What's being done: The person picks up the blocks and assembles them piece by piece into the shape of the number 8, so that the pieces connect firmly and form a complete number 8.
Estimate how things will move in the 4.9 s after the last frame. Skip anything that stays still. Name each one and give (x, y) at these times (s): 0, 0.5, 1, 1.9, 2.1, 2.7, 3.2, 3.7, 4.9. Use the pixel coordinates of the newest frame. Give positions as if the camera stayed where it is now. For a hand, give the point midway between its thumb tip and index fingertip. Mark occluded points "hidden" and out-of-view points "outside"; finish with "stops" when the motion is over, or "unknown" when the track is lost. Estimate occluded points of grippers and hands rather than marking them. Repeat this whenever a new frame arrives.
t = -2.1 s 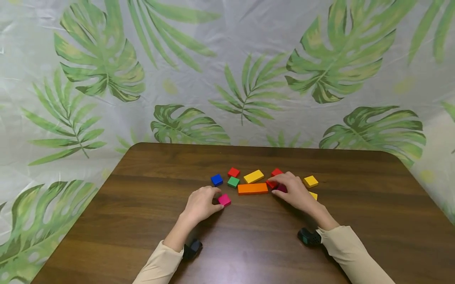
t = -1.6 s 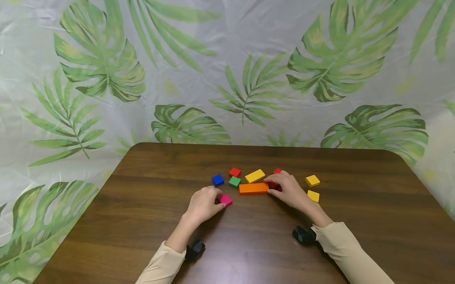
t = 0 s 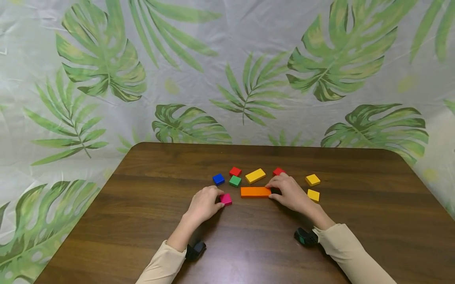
long orange block: (256, 192) (257, 196) (259, 203) (261, 212) (261, 212) (261, 215) (259, 220) (259, 226) (259, 226)
pink square block: (226, 200) (226, 200) (227, 199) (228, 202) (228, 202) (232, 206) (234, 208) (237, 212) (241, 212)
left hand: (227, 199) (228, 199) (228, 199) (230, 201) (230, 201) (233, 204) (235, 206) (239, 210) (241, 211)
right hand: (269, 191) (271, 196) (274, 204) (276, 212) (275, 213) (275, 215) (274, 219) (273, 226) (274, 227)

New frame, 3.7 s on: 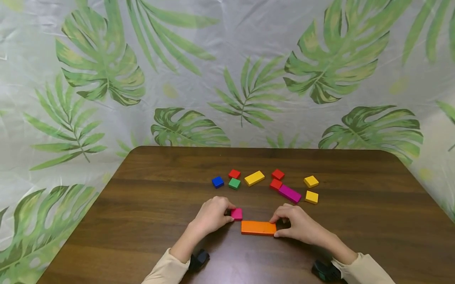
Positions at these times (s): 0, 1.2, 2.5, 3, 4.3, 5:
left hand: (238, 212) (241, 213) (240, 214) (240, 215) (221, 179) (223, 183)

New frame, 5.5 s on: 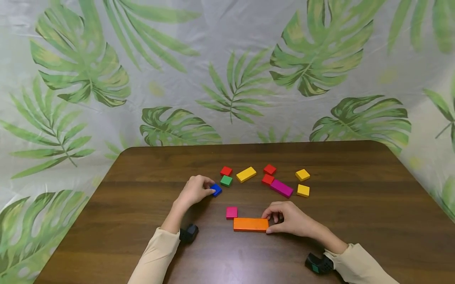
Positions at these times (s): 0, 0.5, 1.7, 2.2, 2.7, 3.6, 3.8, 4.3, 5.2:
blue square block: (215, 190) (221, 192) (232, 199) stops
left hand: (219, 187) (223, 190) (235, 197) (235, 198) (236, 198) (237, 198) (235, 199) (238, 217) (239, 220)

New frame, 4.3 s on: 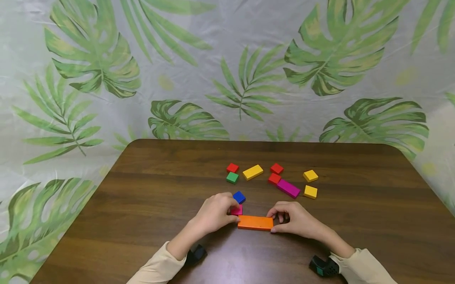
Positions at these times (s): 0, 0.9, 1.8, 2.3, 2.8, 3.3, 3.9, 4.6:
yellow square block: (311, 192) (311, 192) (311, 193) (309, 198) (304, 205) (295, 208) (283, 209) (272, 211)
right hand: (271, 223) (300, 193) (314, 193) (312, 199) (307, 206) (299, 209) (287, 209) (276, 212)

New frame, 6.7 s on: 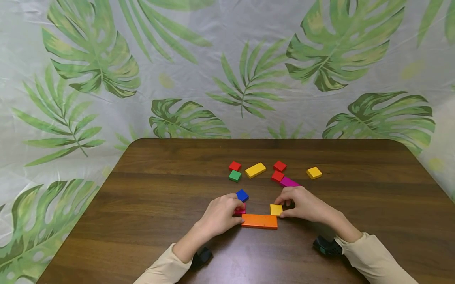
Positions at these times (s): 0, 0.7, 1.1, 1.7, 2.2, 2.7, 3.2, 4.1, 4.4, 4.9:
yellow square block: (314, 173) (314, 173) (314, 173) (313, 173) (314, 173) (314, 177) (313, 185) (306, 201) (300, 205) (292, 201)
right hand: (279, 210) (294, 191) (306, 180) (318, 170) (318, 171) (319, 176) (318, 183) (311, 199) (304, 203) (295, 200)

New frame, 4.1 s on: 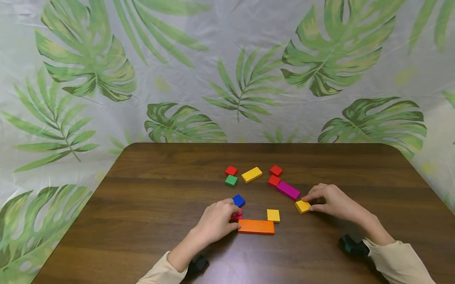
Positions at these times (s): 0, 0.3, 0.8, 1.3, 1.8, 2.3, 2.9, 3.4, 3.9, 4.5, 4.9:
yellow square block: (303, 206) (297, 209) (288, 206) (278, 201) (274, 201) stops
right hand: (307, 204) (301, 207) (292, 204) (282, 199) (277, 199) (274, 199) (274, 200) (273, 199) (275, 196) (292, 186) (293, 191)

